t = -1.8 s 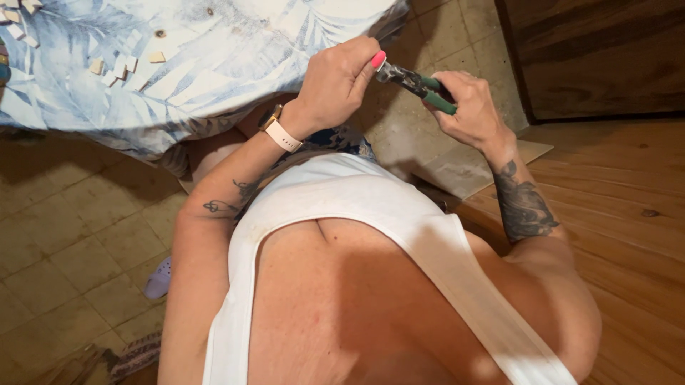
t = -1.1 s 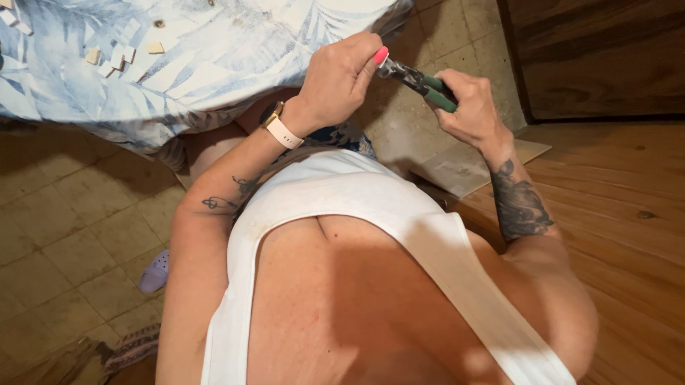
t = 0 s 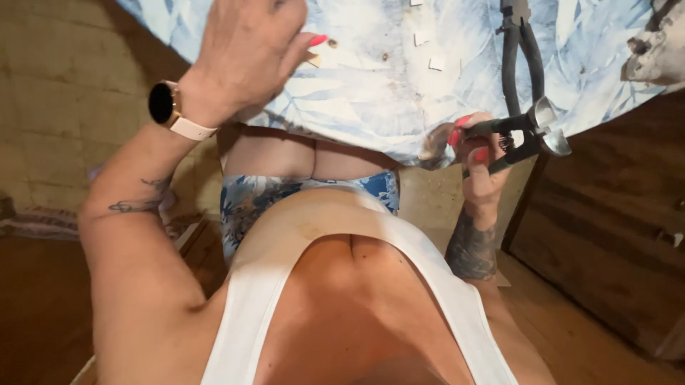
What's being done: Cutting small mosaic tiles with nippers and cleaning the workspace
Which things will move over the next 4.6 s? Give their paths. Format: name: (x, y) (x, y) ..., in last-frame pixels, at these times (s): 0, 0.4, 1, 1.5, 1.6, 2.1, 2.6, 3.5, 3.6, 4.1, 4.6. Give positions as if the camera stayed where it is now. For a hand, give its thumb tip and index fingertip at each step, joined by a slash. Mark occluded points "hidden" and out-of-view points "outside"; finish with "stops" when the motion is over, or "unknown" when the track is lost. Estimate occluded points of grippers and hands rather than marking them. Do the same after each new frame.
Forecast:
green-handled tile nippers: (518, 139) (516, 128) (529, 124) (523, 190) (514, 193) (507, 203) (504, 203) (506, 212) stops
small white mosaic tile: (421, 38) (421, 38) (437, 52) (451, 64) (460, 84) (510, 198) (506, 195) (514, 207) (511, 206) (508, 205) (505, 206)
right hand: (475, 148)/(463, 127) (471, 142)/(464, 121) (483, 139)/(469, 118) (502, 197)/(495, 177) (503, 209)/(503, 193) (510, 227)/(517, 218) (515, 229)/(517, 225) (516, 242)/(517, 241) (512, 240)/(515, 240) (508, 235)/(513, 229) (508, 236)/(514, 227)

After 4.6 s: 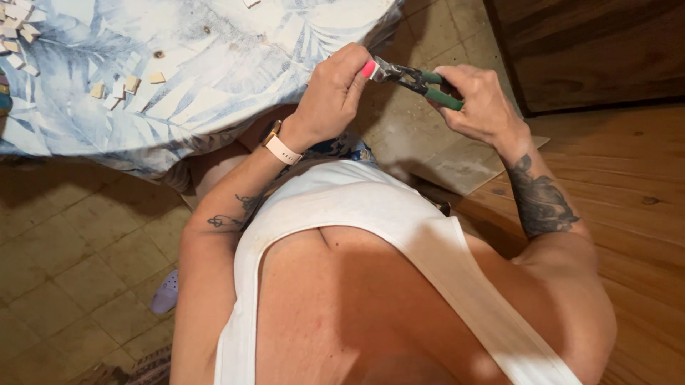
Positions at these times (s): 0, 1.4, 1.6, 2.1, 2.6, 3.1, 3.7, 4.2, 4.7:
green-handled tile nippers: (412, 79) (413, 49) (415, 54) (399, 66) (418, 73) (407, 83) (405, 84) (412, 82) (410, 83)
left hand: (370, 65)/(364, 78) (371, 66)/(385, 79) (367, 67)/(385, 89) (375, 104)/(371, 124) (362, 61)/(362, 88) (363, 63)/(353, 82) (361, 65)/(351, 84) (371, 61)/(360, 80) (368, 63)/(357, 82)
right hand: (434, 96)/(433, 84) (381, 69)/(396, 59) (386, 77)/(393, 62) (376, 96)/(377, 78) (428, 93)/(426, 79) (437, 100)/(427, 84) (439, 95)/(434, 95) stops

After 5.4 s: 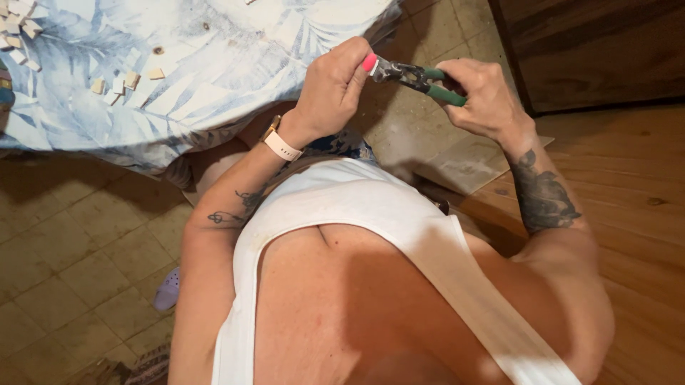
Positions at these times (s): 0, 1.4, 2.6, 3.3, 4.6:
green-handled tile nippers: (414, 77) (412, 82) outside outside outside
small white mosaic tile: (374, 66) (373, 71) (306, 72) hidden hidden
left hand: (370, 58)/(364, 74) (369, 64)/(362, 76) (291, 64)/(297, 76) (79, 109)/(69, 125) outside/(236, 5)
right hand: (445, 89)/(438, 83) (439, 97)/(434, 90) (390, 47)/(377, 45) (296, 22)/(295, 15) (294, 20)/(288, 3)

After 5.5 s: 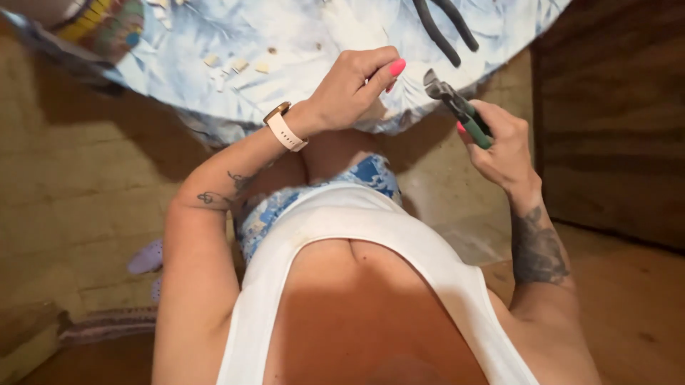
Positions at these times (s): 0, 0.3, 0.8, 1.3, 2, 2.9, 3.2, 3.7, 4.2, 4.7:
green-handled tile nippers: (457, 105) (452, 121) (454, 130) (473, 143) (476, 143) (481, 142) (514, 123) (493, 123) (493, 129) (470, 146)
small white mosaic tile: hidden (423, 101) (428, 110) (457, 121) (459, 124) (463, 125) (469, 124) (460, 129) (456, 127) (452, 125)
left hand: (399, 62)/(382, 89) (420, 94)/(399, 112) (424, 103)/(404, 116) (453, 114)/(434, 125) (456, 119)/(434, 129) (458, 119)/(437, 133) (462, 121)/(455, 141) (452, 121)/(454, 143) (451, 136)/(427, 156) (446, 120)/(430, 134)
right hand: (464, 126)/(463, 110) (469, 142)/(465, 125) (475, 150)/(467, 136) (492, 164)/(488, 158) (493, 166)/(490, 151) (492, 160)/(489, 151) (454, 139)/(477, 128) (457, 131)/(470, 124) (469, 144)/(472, 131) (492, 165)/(489, 153)

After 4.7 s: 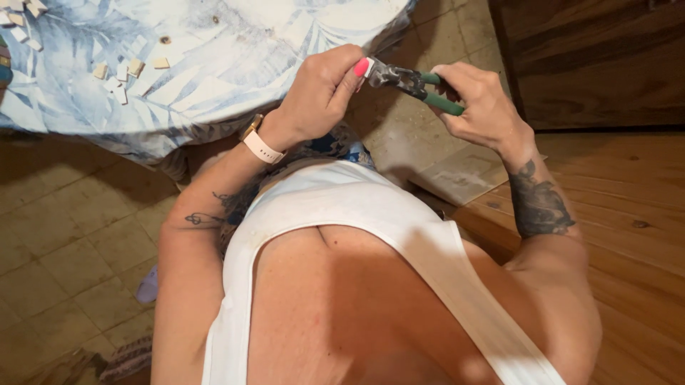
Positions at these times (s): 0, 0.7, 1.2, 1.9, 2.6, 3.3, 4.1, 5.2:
green-handled tile nippers: (411, 83) (409, 82) (410, 83) (410, 83) (409, 85) (412, 60) (379, 28) (399, 45)
small white mosaic tile: (368, 67) (368, 70) (370, 69) (367, 76) (367, 79) (327, 71) hidden hidden
left hand: (363, 63)/(356, 84) (364, 66)/(355, 81) (365, 66)/(356, 82) (364, 72)/(351, 88) (363, 75)/(352, 89) (313, 74)/(314, 75) outside outside
right hand: (439, 98)/(432, 86) (441, 98)/(431, 87) (441, 98)/(430, 89) (440, 100)/(431, 87) (438, 100)/(428, 87) (409, 94)/(403, 72) (361, 74)/(345, 65) (379, 85)/(365, 72)

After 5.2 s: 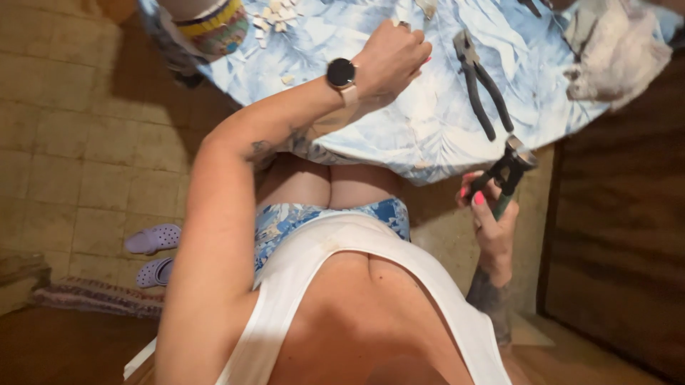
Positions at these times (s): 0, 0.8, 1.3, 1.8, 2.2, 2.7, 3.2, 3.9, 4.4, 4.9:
green-handled tile nippers: (504, 176) (479, 176) (476, 179) (495, 209) (497, 210) (496, 209) (498, 214) (512, 190) (475, 149) (485, 149)
small white mosaic tile: hidden (465, 151) (461, 155) (487, 181) (490, 183) (481, 184) (486, 189) hidden hidden hidden
left hand: (425, 61)/(413, 59) (468, 145)/(445, 150) (463, 149)/(443, 155) (489, 177)/(470, 180) (492, 180)/(472, 184) (484, 180)/(467, 184) (490, 186)/(471, 190) (422, 140)/(409, 146) (376, 46)/(350, 36) (405, 27)/(395, 18)
right hand: (476, 194)/(466, 179) (488, 196)/(491, 182) (492, 201)/(491, 191) (506, 229)/(507, 230) (504, 231)/(509, 221) (505, 230)/(507, 222) (512, 240)/(510, 234) (495, 211)/(493, 202) (458, 170)/(445, 160) (465, 172)/(449, 163)

